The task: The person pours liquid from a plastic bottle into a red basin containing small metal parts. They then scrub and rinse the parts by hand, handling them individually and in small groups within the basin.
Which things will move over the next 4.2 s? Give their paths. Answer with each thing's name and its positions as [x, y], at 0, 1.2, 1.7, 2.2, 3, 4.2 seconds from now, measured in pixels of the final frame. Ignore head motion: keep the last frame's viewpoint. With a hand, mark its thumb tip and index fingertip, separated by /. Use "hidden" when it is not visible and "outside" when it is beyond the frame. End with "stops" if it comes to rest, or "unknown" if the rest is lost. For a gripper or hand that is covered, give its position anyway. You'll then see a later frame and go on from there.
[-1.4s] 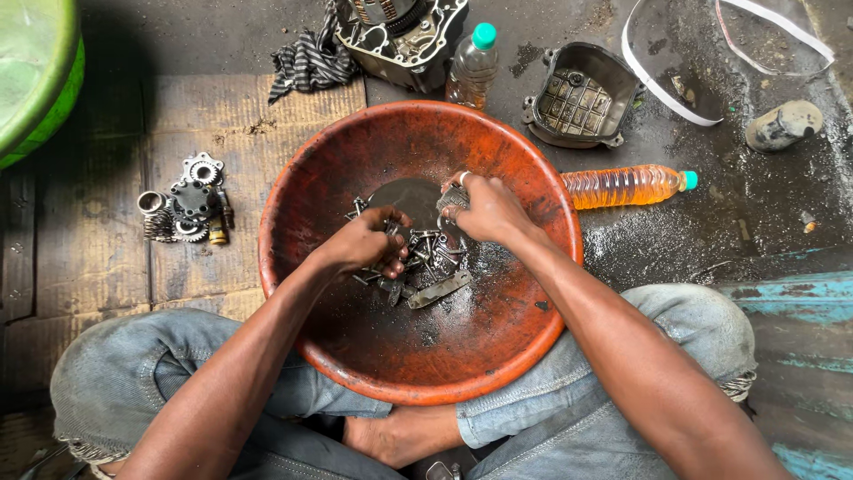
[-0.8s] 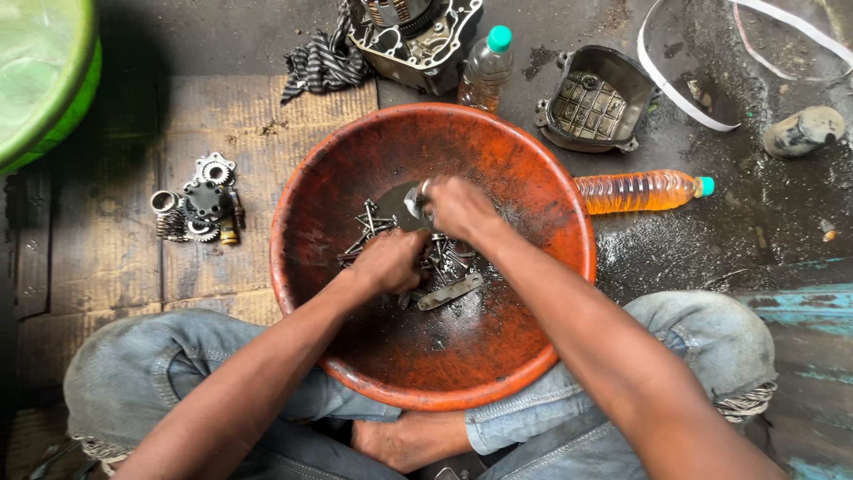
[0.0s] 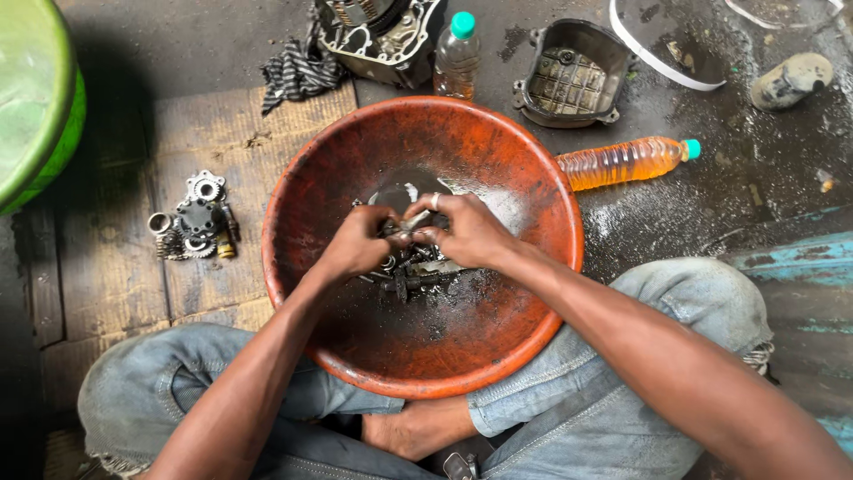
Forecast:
small scrubbing brush: [418, 220] [422, 209] [418, 219] [409, 243] [433, 241] [447, 237]
handful of metal bolts: [393, 231] [381, 223] [381, 228] [389, 248] [405, 245] [356, 220]
left hand: [405, 241]/[403, 240] [399, 222]/[398, 238] [396, 229]/[395, 247] [391, 254]/[394, 264] [387, 265]/[401, 242] [364, 195]/[369, 201]
right hand: [416, 236]/[403, 218] [409, 228]/[401, 200] [416, 231]/[418, 215] [408, 249]/[413, 228] [420, 227]/[418, 221] [472, 252]/[452, 245]

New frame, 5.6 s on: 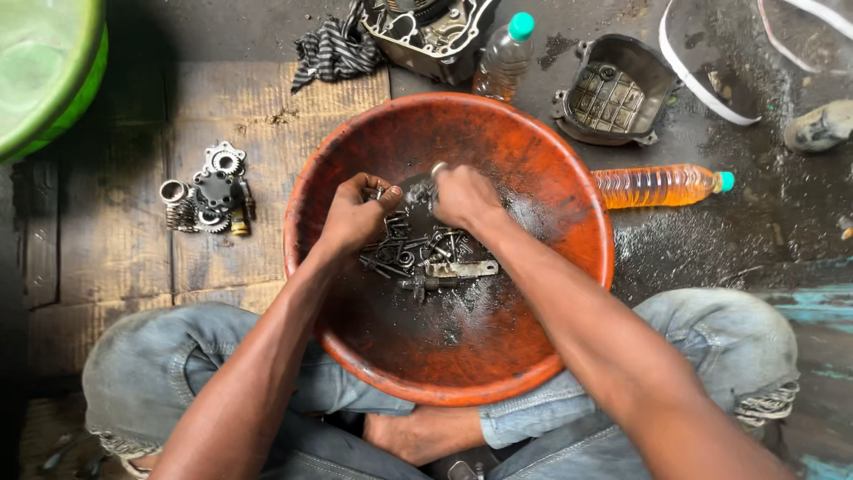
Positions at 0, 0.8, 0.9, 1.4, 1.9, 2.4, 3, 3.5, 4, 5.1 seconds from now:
small scrubbing brush: [435, 195] [479, 213] [486, 204] [458, 224] [459, 225] [483, 240] [480, 231] [456, 192] [468, 196] [458, 236]
handful of metal bolts: [380, 199] [426, 221] [414, 223] [387, 210] [383, 189] [417, 209] [419, 210] [389, 208] [398, 210] [424, 226]
left hand: [400, 189]/[393, 194] [445, 232]/[455, 220] [423, 218]/[442, 207] [397, 191]/[399, 194] [403, 177]/[389, 192] [442, 208]/[449, 208] [428, 207]/[446, 193] [414, 205]/[413, 197] [420, 210]/[424, 212] [416, 233]/[424, 233]
right hand: [446, 204]/[444, 185] [466, 227]/[466, 200] [477, 222]/[475, 195] [465, 229]/[456, 223] [478, 240]/[478, 239] [458, 225]/[455, 227] [458, 212]/[451, 215] [463, 207]/[453, 198] [466, 214]/[456, 193] [442, 238]/[442, 219]

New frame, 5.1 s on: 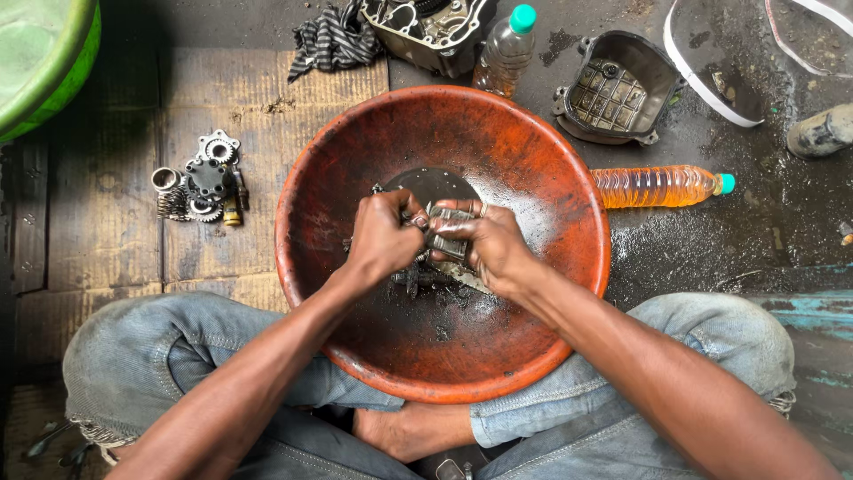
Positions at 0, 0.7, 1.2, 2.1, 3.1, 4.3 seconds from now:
small scrubbing brush: [450, 232] [456, 227] [452, 244] [464, 227] [442, 237] [440, 192]
handful of metal bolts: [416, 221] [414, 221] [419, 226] [363, 198] [362, 211] [388, 201]
left hand: [407, 228]/[416, 228] [411, 229]/[420, 230] [411, 226]/[420, 229] [365, 168]/[383, 155] [361, 166]/[369, 176] [402, 198]/[403, 210]
right hand: [434, 234]/[434, 215] [441, 231]/[441, 215] [450, 223]/[437, 216] [449, 219]/[446, 207] [410, 222]/[414, 228] [440, 205]/[440, 185]

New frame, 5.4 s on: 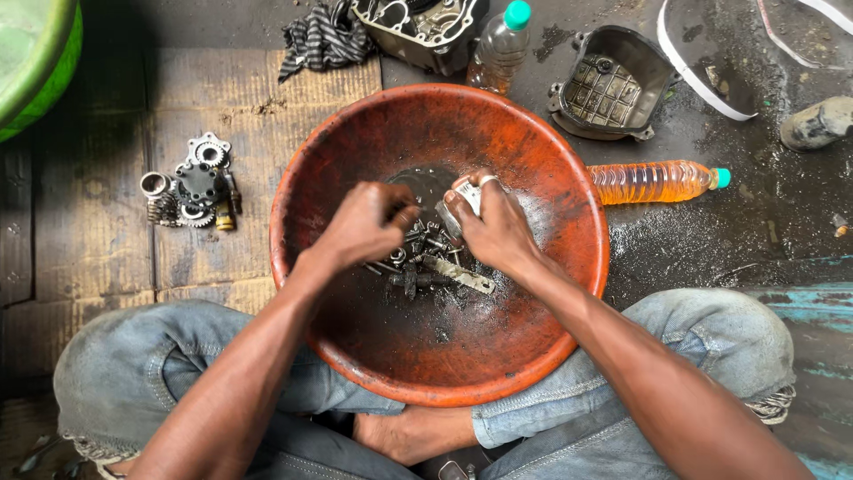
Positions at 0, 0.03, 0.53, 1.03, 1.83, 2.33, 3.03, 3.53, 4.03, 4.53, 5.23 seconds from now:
small scrubbing brush: [460, 207] [460, 208] [456, 210] [466, 210] [473, 203] [465, 205] [467, 190] [459, 200] [446, 207] [442, 206] [456, 197]
handful of metal bolts: [397, 213] [396, 212] [410, 221] [427, 224] [412, 216] [402, 206] [400, 223] [413, 219] [412, 220] stops
left hand: [414, 215]/[422, 216] [411, 211]/[417, 214] [421, 223]/[421, 222] [430, 233]/[432, 229] [426, 231]/[420, 230] [428, 224]/[429, 214] [419, 200]/[426, 200] [427, 198]/[424, 205] [422, 204]/[420, 208] [412, 203]/[411, 203] [406, 201]/[410, 200]
right hand: [455, 201]/[464, 188] [457, 203]/[465, 192] [455, 197]/[464, 185] [455, 199]/[468, 188] [461, 196]/[464, 181] [471, 208]/[457, 194] [472, 194]/[459, 181] [481, 207]/[453, 196] [475, 205]/[440, 198] [471, 212]/[435, 203] [454, 206]/[449, 190]

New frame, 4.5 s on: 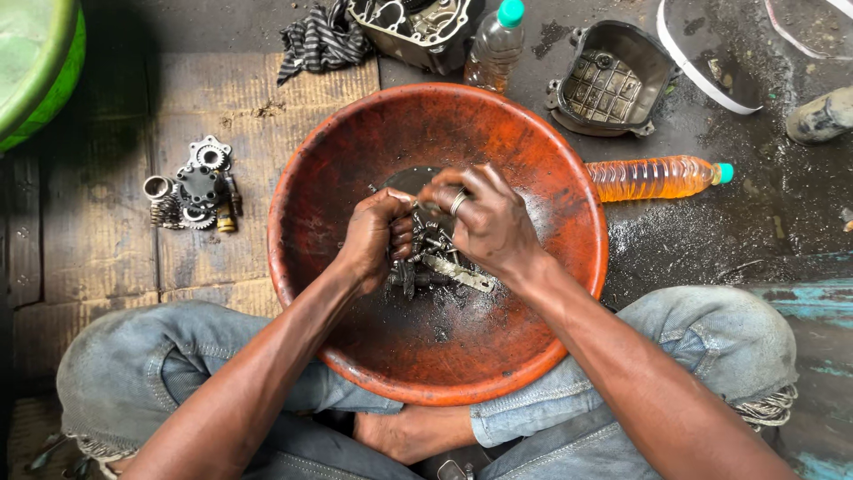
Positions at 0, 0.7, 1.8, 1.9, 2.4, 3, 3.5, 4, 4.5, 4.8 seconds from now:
small scrubbing brush: [435, 207] [448, 198] [459, 230] [449, 222] [452, 210] [455, 195] [446, 194] [425, 219] [418, 241] [440, 225]
handful of metal bolts: [404, 216] [400, 219] [351, 212] [357, 210] [357, 197] [379, 206] [377, 210] [393, 217] [391, 223] [403, 229]
left hand: [405, 204]/[403, 204] [399, 203]/[403, 202] [369, 178]/[358, 181] [361, 181]/[362, 183] [369, 177]/[360, 186] [402, 207]/[401, 215] [395, 215]/[400, 217] [403, 225]/[410, 228] [392, 236]/[410, 236] [394, 228]/[408, 219]
right hand: [465, 212]/[428, 203] [447, 207]/[440, 190] [433, 214]/[447, 219] [418, 240]/[436, 228] [404, 257]/[409, 252] [437, 191]/[440, 172] [440, 201]/[434, 177] [436, 229]/[435, 218] [451, 247]/[435, 243] [457, 227]/[457, 215]

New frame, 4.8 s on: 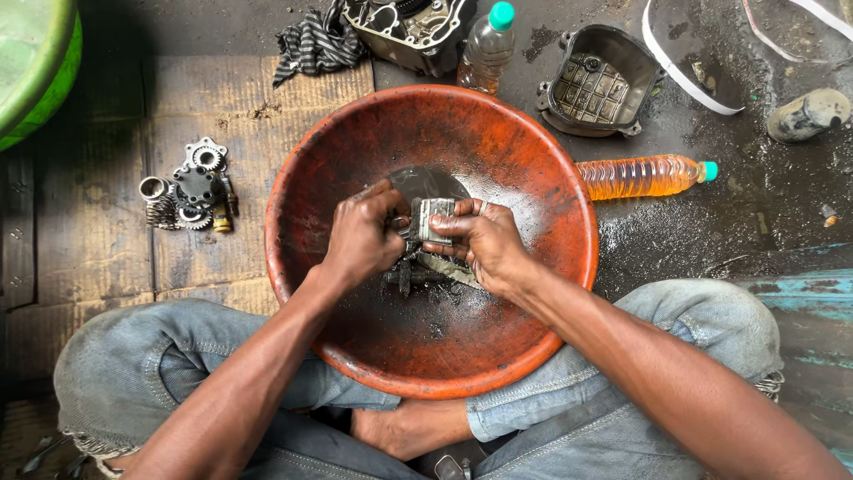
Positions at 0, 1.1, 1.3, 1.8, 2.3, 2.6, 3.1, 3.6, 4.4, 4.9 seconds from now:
small scrubbing brush: [433, 220] [432, 228] [452, 205] [460, 191] [443, 197] [422, 188] [458, 197] [443, 192] [422, 223] [431, 220]
handful of metal bolts: [397, 224] [392, 220] [379, 209] [362, 200] [362, 210] [370, 207] [384, 202] [404, 194] [394, 210] [395, 213]
left hand: [388, 223]/[401, 214] [395, 228]/[398, 230] [392, 219]/[401, 221] [368, 177]/[381, 161] [365, 209]/[361, 207] [360, 217]/[359, 218] [386, 214]/[382, 207] [400, 193]/[407, 196] [394, 216]/[407, 205] [394, 218]/[409, 212]
right hand: [449, 222]/[449, 211] [433, 231]/[442, 227] [457, 208]/[467, 202] [466, 194]/[475, 189] [452, 203]/[452, 192] [452, 194]/[437, 185] [466, 214]/[460, 200] [443, 204]/[451, 181] [431, 234]/[425, 215] [427, 225]/[429, 212]

